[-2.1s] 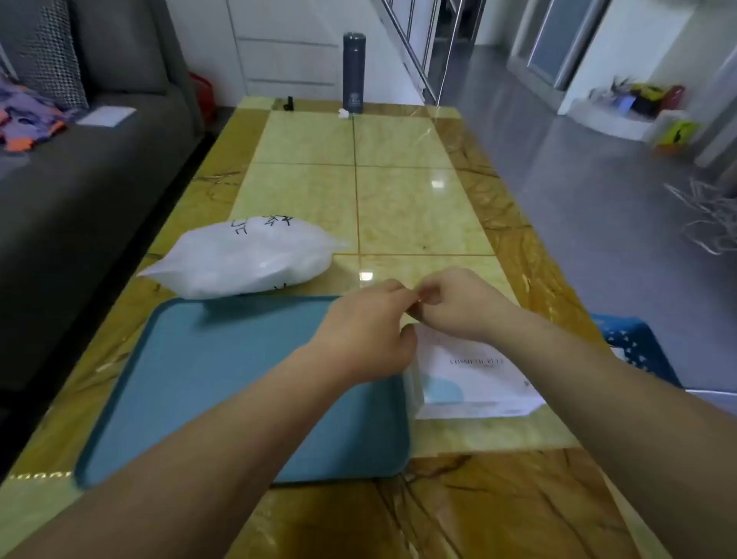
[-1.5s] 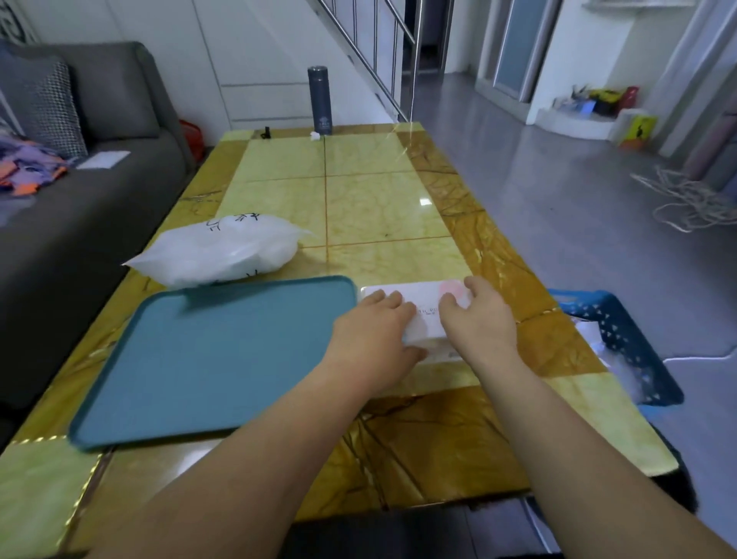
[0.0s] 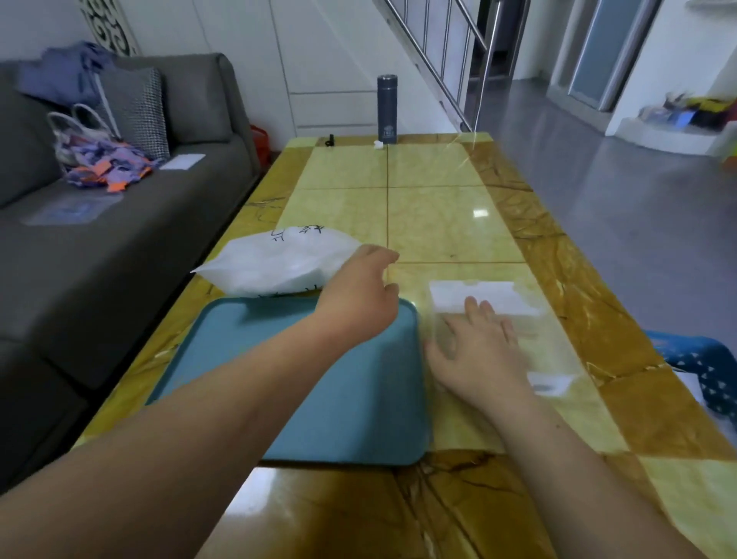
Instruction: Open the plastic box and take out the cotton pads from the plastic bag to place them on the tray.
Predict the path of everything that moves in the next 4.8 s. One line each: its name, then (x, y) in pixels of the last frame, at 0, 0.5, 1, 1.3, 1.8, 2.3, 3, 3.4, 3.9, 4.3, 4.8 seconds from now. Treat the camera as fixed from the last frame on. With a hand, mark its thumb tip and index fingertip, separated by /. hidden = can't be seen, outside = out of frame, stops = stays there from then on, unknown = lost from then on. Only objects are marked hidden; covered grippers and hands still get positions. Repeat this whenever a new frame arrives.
translucent plastic bag with writing: (280, 262) (291, 261) (332, 272) (340, 310) (346, 304) (342, 313) (320, 329) (279, 340) (261, 339) (316, 337) (316, 335)
left hand: (390, 281)/(396, 252) (292, 281)/(294, 263) (314, 264)/(311, 262) (341, 341)/(340, 334) (264, 324)/(271, 320) (293, 320)/(283, 290) (237, 314)/(259, 310) (313, 323)/(333, 318) (353, 323)/(365, 313) (250, 299)/(259, 301) (283, 341)/(294, 320)
right hand: (426, 335)/(444, 310) (368, 314)/(377, 295) (343, 280)/(347, 297) (373, 322)/(370, 332) (361, 302)/(387, 333) (305, 322)/(290, 312) (360, 315)/(356, 297) (334, 330)/(335, 324) (358, 329)/(356, 339) (395, 309)/(409, 322) (363, 323)/(368, 311)

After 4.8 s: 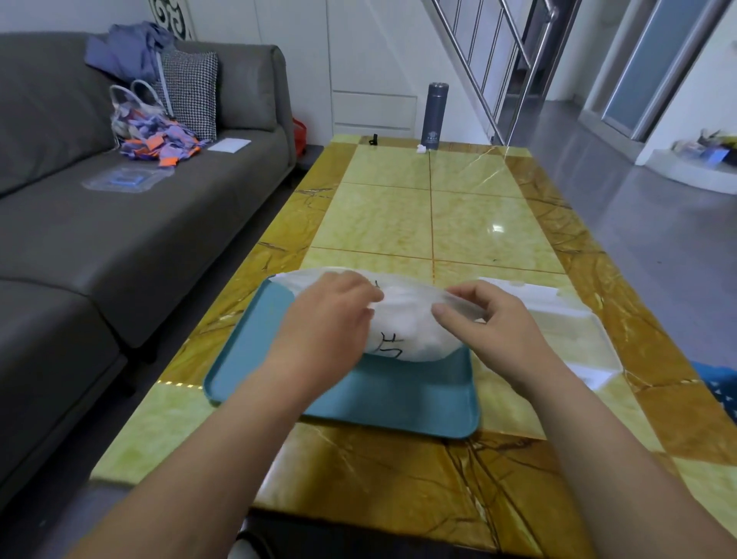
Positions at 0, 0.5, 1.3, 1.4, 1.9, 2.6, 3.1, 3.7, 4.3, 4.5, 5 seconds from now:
translucent plastic bag with writing: (386, 313) (380, 325) (368, 354) (366, 352) (395, 305) (399, 301) (428, 319) (430, 352) (435, 325) (435, 326) (431, 334)
loose heap of white cotton pads: hidden hidden (362, 357) (363, 353) (409, 307) (389, 320) (376, 328) (296, 336) stops
left hand: (361, 314)/(372, 297) (410, 327)/(367, 362) (402, 408)/(399, 318) (407, 403)/(396, 303) (398, 321)/(398, 292) (427, 357)/(399, 296) (366, 350)/(379, 295) (392, 337)/(381, 340) (444, 313)/(428, 294) (462, 318)/(431, 289) (427, 306)/(430, 280)
right hand: (438, 305)/(441, 295) (442, 303)/(444, 316) (400, 303)/(387, 336) (393, 299)/(379, 324) (462, 267)/(442, 272) (439, 258)/(427, 237) (463, 265)/(444, 265) (425, 301)/(446, 314) (454, 291)/(459, 255) (445, 285)/(432, 286) (461, 272)/(454, 276)

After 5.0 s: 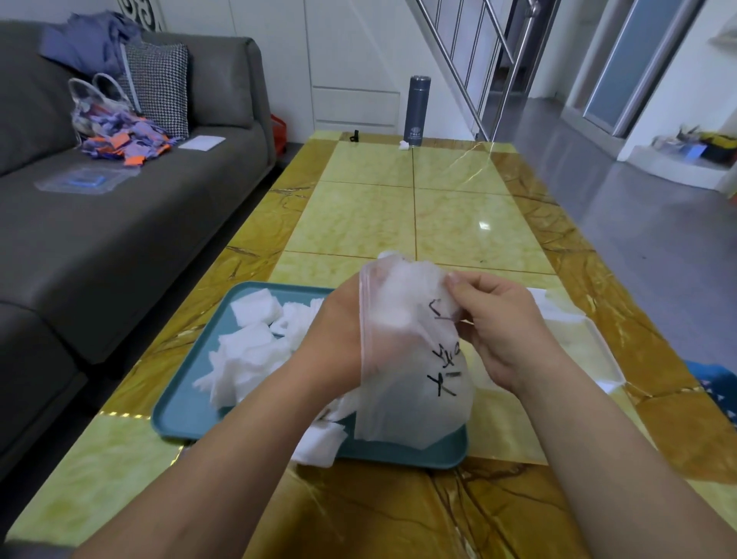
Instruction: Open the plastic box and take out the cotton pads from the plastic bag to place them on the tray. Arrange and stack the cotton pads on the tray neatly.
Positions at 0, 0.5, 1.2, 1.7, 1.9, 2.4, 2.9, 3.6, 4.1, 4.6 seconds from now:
translucent plastic bag with writing: (412, 352) (426, 342) (505, 271) (492, 236) (467, 244) (367, 251) (356, 255) stops
small stack of white cotton pads: hidden hidden hidden (433, 442) (433, 442) (433, 442) (433, 442) (432, 443) (435, 409) (414, 387)
left hand: (408, 318)/(409, 289) (393, 328)/(386, 273) (423, 414)/(403, 298) (459, 369)/(462, 283) (441, 328)/(443, 318) (395, 263)/(387, 267) (429, 343)/(433, 348) (427, 425)/(417, 416) (417, 414)/(418, 387) (403, 389)/(418, 376)
right hand: (444, 279)/(437, 284) (439, 267)/(423, 299) (541, 231)/(527, 216) (526, 194)/(506, 179) (503, 193)/(484, 187) (438, 256)/(439, 255) (459, 366)/(433, 339) (421, 437)/(445, 438) (430, 418)/(435, 392) (431, 375)/(423, 360)

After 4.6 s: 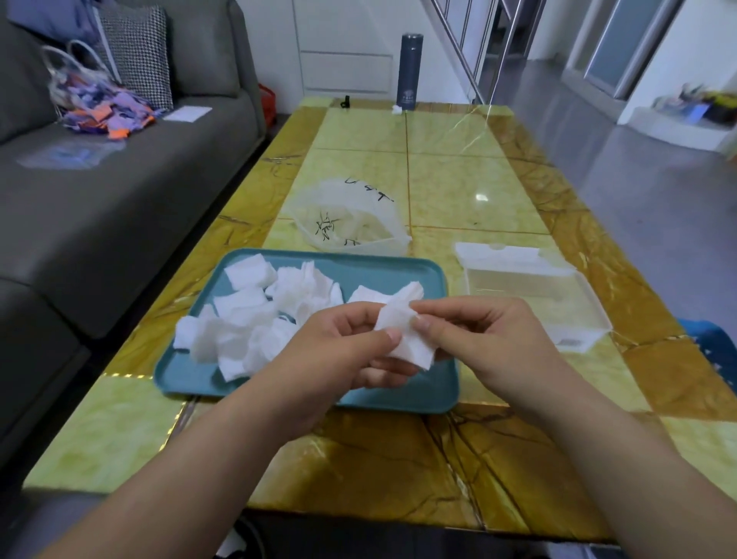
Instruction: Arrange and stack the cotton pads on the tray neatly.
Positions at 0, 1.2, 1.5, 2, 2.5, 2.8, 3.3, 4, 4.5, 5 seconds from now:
clear plastic box with lid: (532, 294) (532, 294) (532, 294) (532, 294) (532, 294) (532, 294) (530, 302) (547, 312) stops
small stack of white cotton pads: (405, 333) (427, 330) (430, 328) (422, 344) (425, 324) (471, 318) (554, 291) (487, 307) (488, 298) hidden
thick stack of white cotton pads: hidden hidden hidden hidden hidden hidden (422, 312) (422, 312) (418, 313) (406, 286)
left hand: (395, 336)/(410, 324) (383, 364)/(374, 348) (375, 335)/(378, 337) (406, 350)/(403, 341) (416, 324)/(407, 322) (470, 318)/(450, 315) (500, 354)/(497, 331) (484, 369)/(485, 363) (394, 322)/(409, 266) (397, 299)/(419, 272)
right hand: (423, 322)/(414, 309) (426, 325)/(430, 325) (428, 329)/(431, 321) (431, 340)/(412, 331) (439, 311)/(420, 318) (472, 316)/(467, 312) (555, 292)/(556, 311) (491, 304)/(511, 330) (475, 305)/(490, 308) (413, 300)/(414, 250)

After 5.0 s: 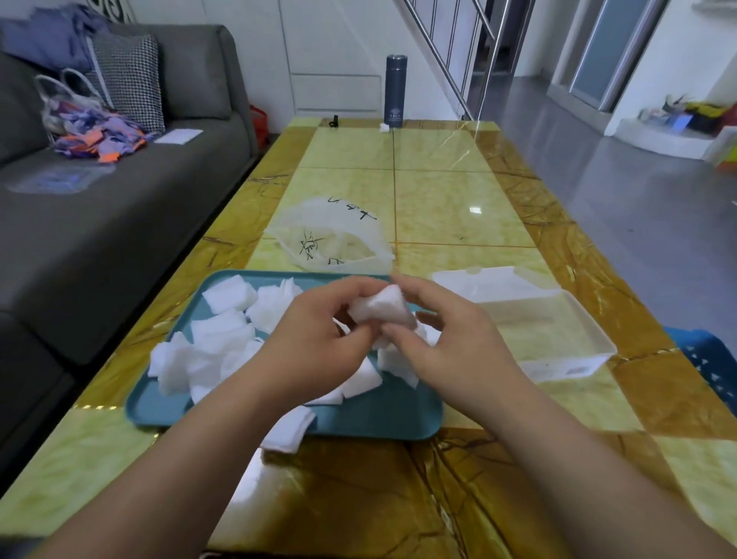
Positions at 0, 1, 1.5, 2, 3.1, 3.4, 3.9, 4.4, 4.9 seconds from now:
thick stack of white cotton pads: (382, 308) (374, 348) (403, 348) (411, 334) (395, 353) (401, 350) (384, 355) (428, 330) (448, 323)
left hand: (373, 321)/(394, 294) (366, 362)/(374, 343) (359, 380)/(368, 343) (367, 377)/(363, 347) (327, 395)/(339, 352) (349, 389)/(346, 383) (376, 364)/(374, 345) (392, 345)/(381, 329) (405, 362)/(402, 338)
right hand: (389, 322)/(390, 271) (379, 361)/(390, 349) (399, 345)/(411, 345) (408, 335)/(414, 327) (394, 354)/(392, 350) (402, 351)/(400, 344) (398, 363)/(375, 346) (423, 333)/(427, 321) (448, 318)/(447, 317)

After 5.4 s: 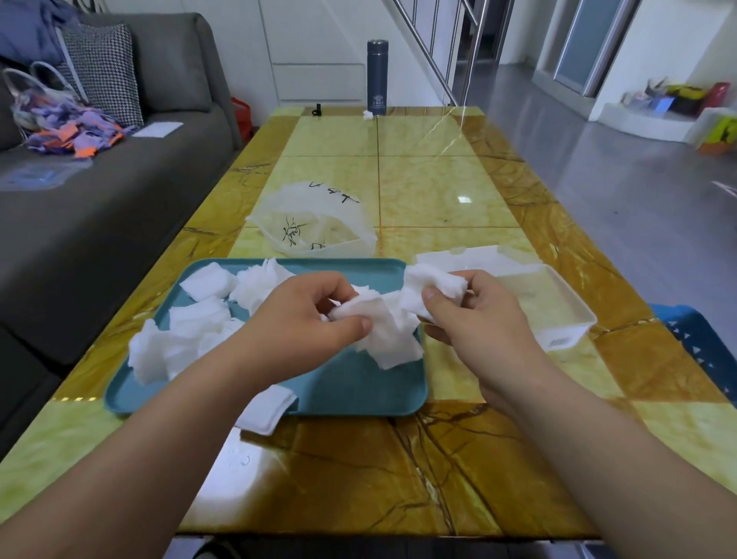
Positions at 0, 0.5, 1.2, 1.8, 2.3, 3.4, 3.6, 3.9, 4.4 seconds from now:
thick stack of white cotton pads: (433, 289) (392, 296) (408, 303) (509, 285) (466, 293) (464, 302) stops
thin stack of white cotton pads: hidden (407, 386) (407, 386) (407, 386) (407, 386) (404, 382) (409, 387) (401, 397) (377, 347)
left hand: (366, 319)/(356, 318) (379, 309)/(371, 305) (404, 330)/(398, 298) (462, 307)/(454, 284) (473, 324)/(466, 310) (420, 403)/(418, 361) (429, 414)/(419, 358) (403, 401)/(415, 391) (370, 344)/(372, 333)
right hand: (425, 287)/(432, 281) (404, 305)/(394, 289) (408, 333)/(404, 294) (514, 285)/(532, 301) (475, 290)/(500, 305) (439, 373)/(409, 356) (439, 378)/(406, 357) (440, 388)/(404, 355) (395, 343)/(381, 305)

